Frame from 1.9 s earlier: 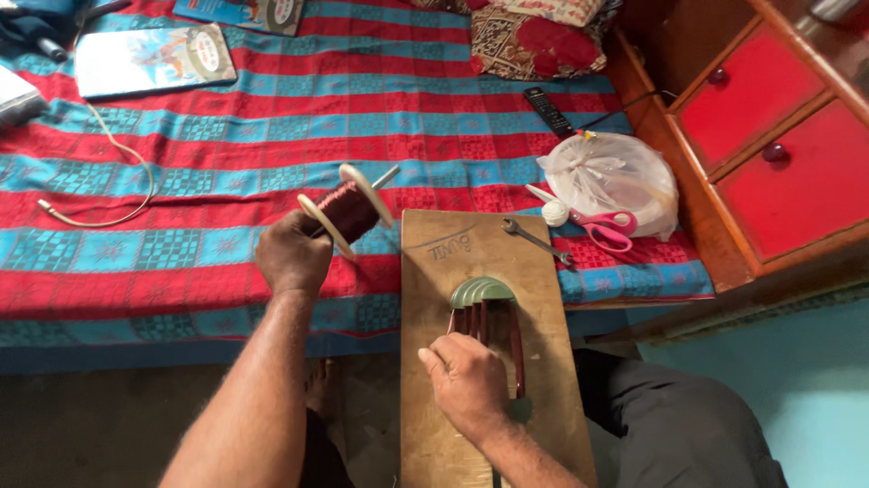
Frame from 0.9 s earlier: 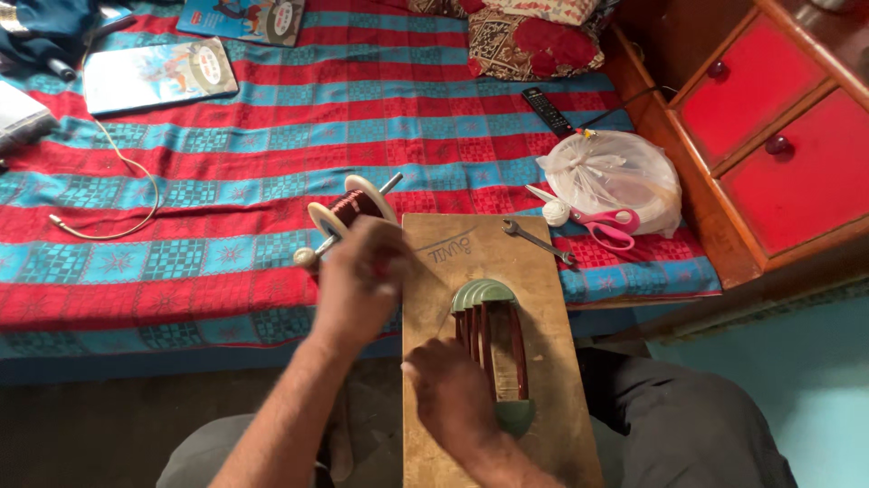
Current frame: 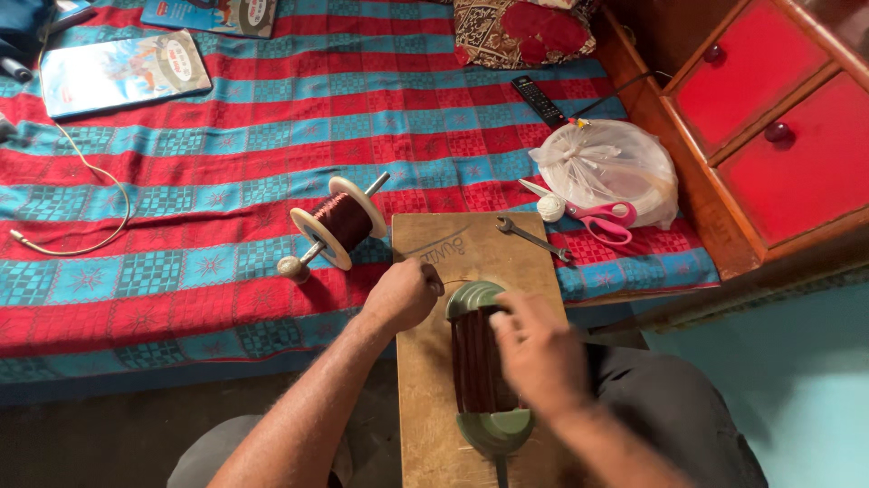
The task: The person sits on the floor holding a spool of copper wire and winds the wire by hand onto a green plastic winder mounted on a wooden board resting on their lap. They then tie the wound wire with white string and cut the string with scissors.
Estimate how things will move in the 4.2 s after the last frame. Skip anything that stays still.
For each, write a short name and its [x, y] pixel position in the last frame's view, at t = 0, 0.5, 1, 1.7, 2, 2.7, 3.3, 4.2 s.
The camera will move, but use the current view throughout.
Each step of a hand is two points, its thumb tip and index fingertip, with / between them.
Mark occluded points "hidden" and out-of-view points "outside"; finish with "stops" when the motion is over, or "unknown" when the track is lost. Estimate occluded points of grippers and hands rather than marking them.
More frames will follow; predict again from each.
left hand: [433, 285]/[436, 290] [447, 266]/[450, 264] [448, 262]/[452, 258] [443, 328]/[434, 310] [436, 278]/[430, 286] [451, 305]/[451, 297] [444, 358]/[452, 356] [413, 366]/[424, 357]
right hand: [500, 321]/[504, 303] [514, 318]/[506, 310] [518, 315]/[520, 314] [514, 343]/[506, 352] [530, 311]/[515, 322] [543, 454]/[538, 462] [622, 364]/[568, 338] [441, 353]/[441, 353]

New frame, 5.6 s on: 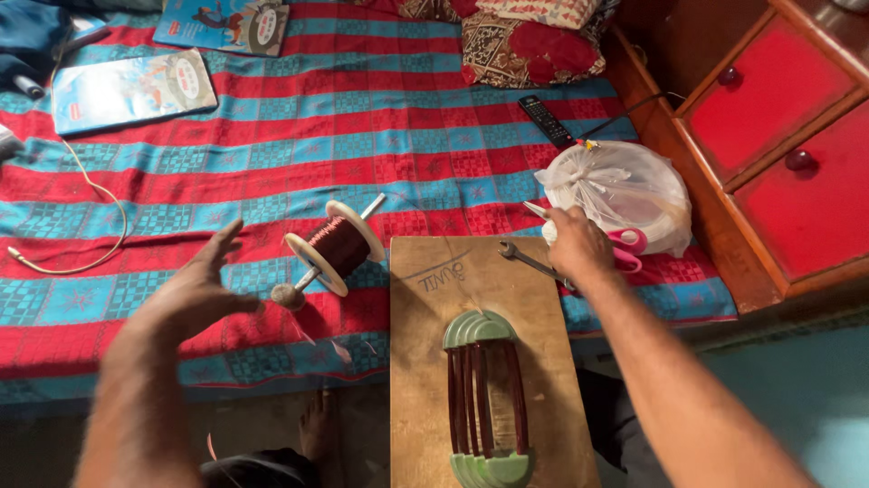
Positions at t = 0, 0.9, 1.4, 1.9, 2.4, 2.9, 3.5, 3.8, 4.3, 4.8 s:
ball of white string: [553, 232] [529, 290] [521, 268] [513, 283] [517, 299] [507, 322] [501, 309] [499, 310] [492, 254] [485, 273]
left hand: [258, 308]/[236, 222] [540, 316]/[530, 264] [500, 273]/[522, 261] [506, 289]/[511, 267] [525, 308]/[521, 269] [511, 322]/[506, 282] [490, 300]/[503, 289] [500, 313]/[501, 286] [495, 270]/[490, 229] [477, 280]/[478, 250]
right hand: [550, 243]/[546, 215] [547, 294]/[528, 286] [551, 291]/[544, 271] [560, 281]/[550, 289] [539, 300]/[541, 306] [555, 316]/[542, 318] [544, 294]/[542, 296] [522, 305]/[520, 299] [513, 264]/[510, 259] [529, 268]/[517, 273]

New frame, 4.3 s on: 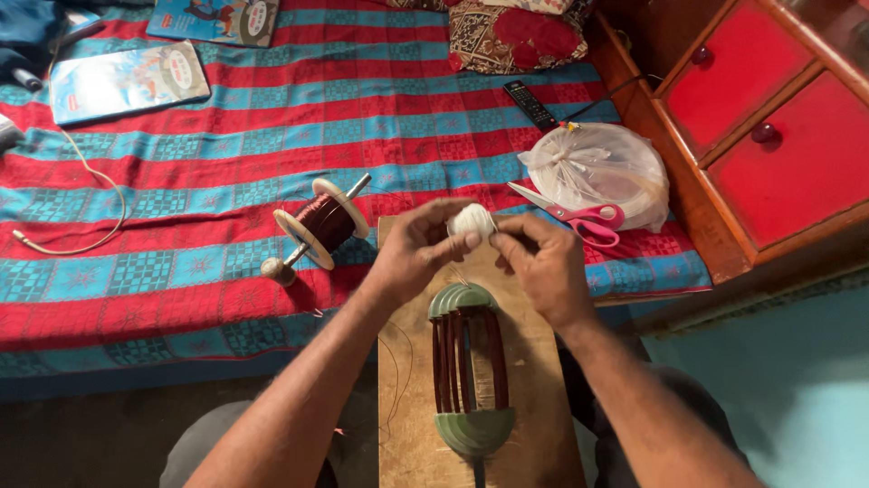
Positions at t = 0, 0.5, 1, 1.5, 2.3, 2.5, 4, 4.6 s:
ball of white string: [471, 225] [464, 245] [465, 255] [453, 262] [440, 242] [433, 240] [517, 209] [523, 200]
left hand: [476, 243]/[473, 205] [460, 253]/[462, 227] [472, 266]/[471, 239] [461, 264]/[463, 253] [433, 228]/[453, 222] [429, 224]/[449, 223] [518, 225]/[501, 197] [522, 288]/[526, 257]
right hand: [493, 237]/[491, 232] [509, 240]/[498, 247] [491, 255]/[490, 255] [462, 272]/[461, 243] [529, 224]/[517, 235] [541, 219]/[534, 229] [685, 226]/[679, 231] [514, 274]/[507, 277]

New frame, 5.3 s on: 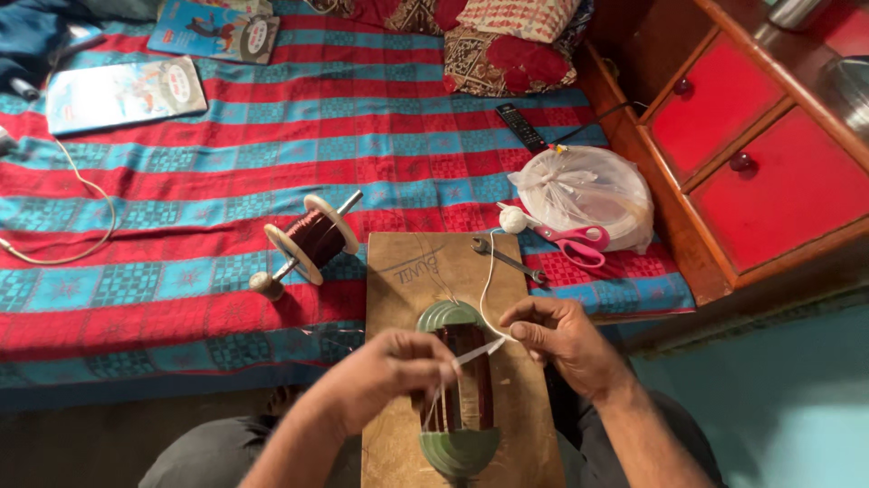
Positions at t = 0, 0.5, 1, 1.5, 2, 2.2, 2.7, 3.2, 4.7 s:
left hand: [452, 375]/[456, 380] [413, 265]/[416, 284] [405, 244]/[399, 257] [484, 339]/[478, 345] [483, 377]/[472, 385] [465, 376]/[452, 381] [458, 397]/[466, 388] [454, 411]/[467, 403] [477, 387]/[477, 379]
right hand: [513, 330]/[504, 327] [474, 354]/[481, 359] [484, 339]/[492, 336] [527, 330]/[520, 299] [501, 381]/[505, 379] [504, 396]/[507, 401] [514, 409]/[510, 408] [498, 400]/[503, 398] [477, 394]/[474, 391]

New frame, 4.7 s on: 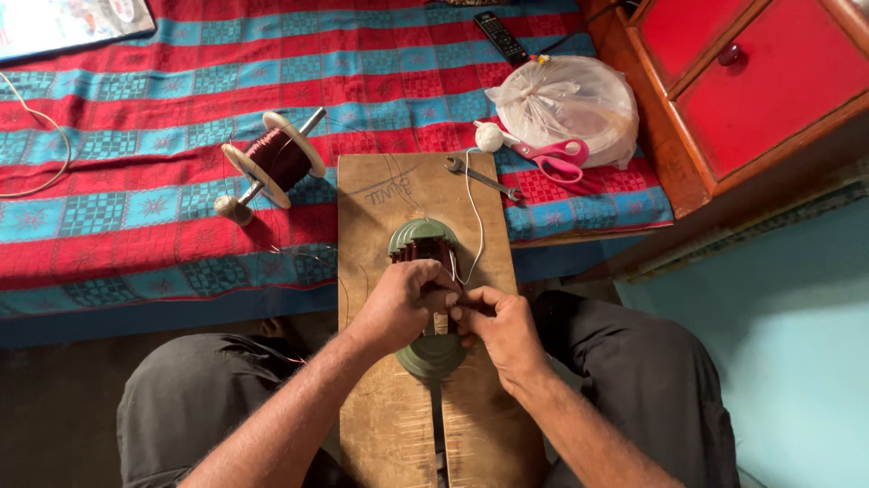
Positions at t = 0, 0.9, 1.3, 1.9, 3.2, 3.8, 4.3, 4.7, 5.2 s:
left hand: [452, 301]/[451, 294] [459, 317]/[459, 293] [458, 320]/[456, 312] [451, 307]/[448, 298] [451, 306]/[460, 298] [443, 307]/[442, 298] [450, 316]/[453, 306] [459, 309]/[460, 301] [459, 300]/[463, 288]
right hand: [454, 310]/[452, 308] [473, 298]/[466, 307] [485, 293]/[478, 296] [476, 316]/[472, 321] [465, 308]/[467, 310] stops

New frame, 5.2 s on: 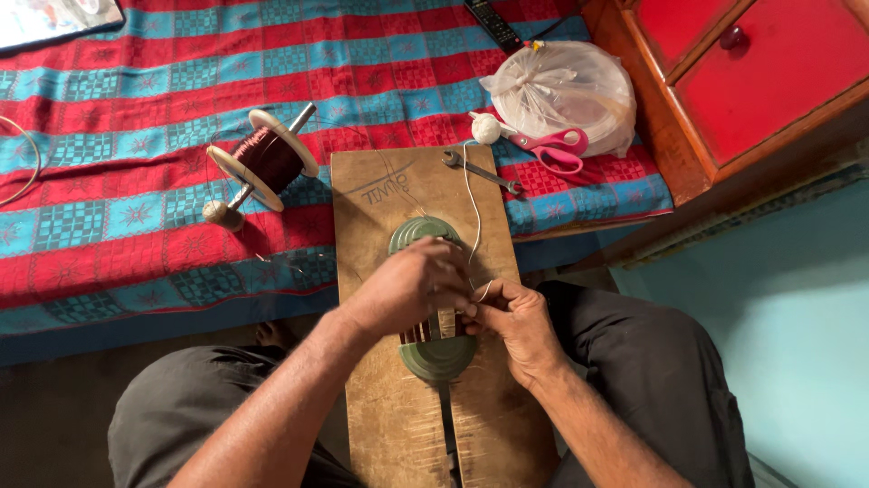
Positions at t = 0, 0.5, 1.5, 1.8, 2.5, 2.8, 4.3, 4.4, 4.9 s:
pink-handled scissors: [540, 146] [540, 146] [540, 146] [540, 146] [537, 163] [534, 165] [498, 380] [494, 379] [483, 353]
left hand: [463, 299]/[467, 287] [465, 311]/[462, 295] [446, 289]/[455, 268] [457, 290]/[460, 265] [464, 312]/[466, 300] [464, 312]/[466, 300] [480, 288]/[481, 278] stops
right hand: [468, 306]/[471, 301] [474, 298]/[473, 296] [477, 326]/[469, 322] [469, 325]/[470, 320] [547, 170]/[559, 149] [548, 182]/[556, 149] [488, 431]/[522, 415] [487, 426]/[522, 418] [469, 392]/[505, 382]

